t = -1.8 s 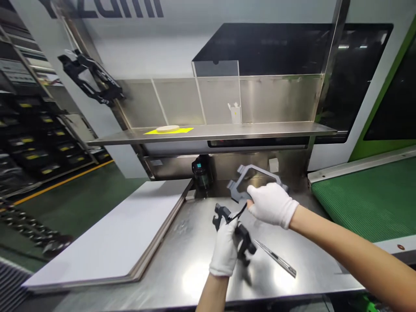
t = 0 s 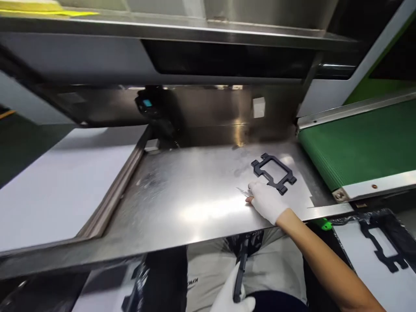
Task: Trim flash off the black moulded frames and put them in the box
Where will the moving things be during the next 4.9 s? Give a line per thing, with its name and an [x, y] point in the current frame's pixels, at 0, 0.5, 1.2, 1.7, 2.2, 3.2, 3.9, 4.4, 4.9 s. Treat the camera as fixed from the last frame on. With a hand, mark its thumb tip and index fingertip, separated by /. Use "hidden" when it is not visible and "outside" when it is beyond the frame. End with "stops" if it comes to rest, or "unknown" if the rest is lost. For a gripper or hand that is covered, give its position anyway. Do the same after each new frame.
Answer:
black moulded frame: hidden [215, 246] [225, 255] [225, 257] [213, 261] [208, 264] [209, 267] [210, 269] [201, 265]
slim trimming knife: [247, 194] [193, 248] [215, 262] [218, 262] [205, 243] [215, 265] [218, 267] [219, 267] [226, 247]
right hand: [187, 205]/[187, 202] [173, 285]/[183, 299] [178, 301]/[173, 302] [179, 302]/outside [173, 283]/[172, 275] outside outside outside [197, 287]/[203, 307]

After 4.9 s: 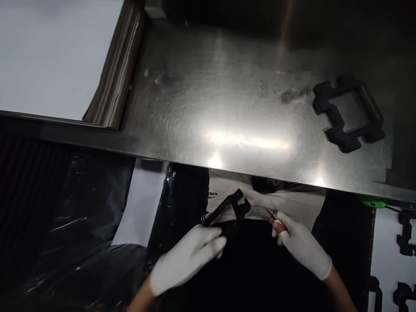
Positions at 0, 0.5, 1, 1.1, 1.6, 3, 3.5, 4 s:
black moulded frame: [224, 215] [263, 153] [257, 180] [257, 180] [252, 174] [120, 162] [132, 189] [149, 228]
black moulded frame: [348, 112] [348, 112] [348, 112] [348, 112] [348, 112] hidden hidden outside
slim trimming knife: [276, 219] [314, 171] [283, 197] [283, 197] [324, 178] [231, 111] stops
left hand: [165, 239]/[152, 262] [186, 131]/[187, 165] [202, 140]/[196, 172] [202, 141]/[196, 173] [171, 134]/[162, 169] [47, 222]/[49, 217] unknown
right hand: [211, 226]/[211, 238] [219, 166]/[216, 157] [211, 169]/[204, 167] [211, 169]/[205, 167] [235, 154]/[229, 151] [131, 230]/[138, 215] unknown

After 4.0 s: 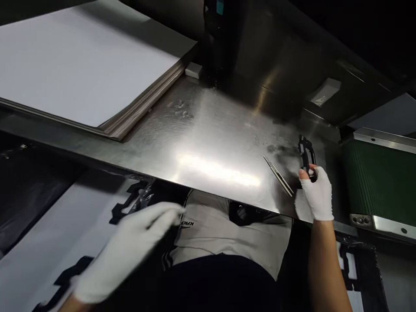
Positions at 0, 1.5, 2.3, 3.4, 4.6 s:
black moulded frame: [307, 158] hidden [218, 239] [215, 240] [209, 242]
slim trimming knife: [280, 177] [220, 247] [222, 253] [221, 252] [227, 265]
right hand: [231, 177]/[238, 174] [168, 264]/[168, 277] [164, 265]/[157, 273] [170, 264]/[170, 285] [170, 279]/[172, 299]

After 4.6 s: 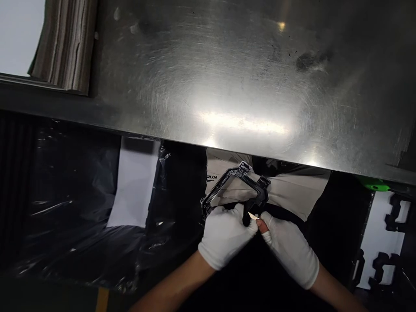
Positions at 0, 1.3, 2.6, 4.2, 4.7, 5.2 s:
black moulded frame: [235, 194] [242, 180] [281, 156] outside hidden hidden
slim trimming knife: [258, 220] [363, 179] [362, 143] [331, 120] stops
left hand: [186, 219]/[177, 226] [122, 179]/[152, 243] [178, 101]/[190, 156] [210, 185]/[206, 191] [193, 205]/[192, 204] outside
right hand: [193, 225]/[197, 236] [270, 185]/[259, 183] [257, 133]/[251, 124] [299, 211]/[291, 207] unknown

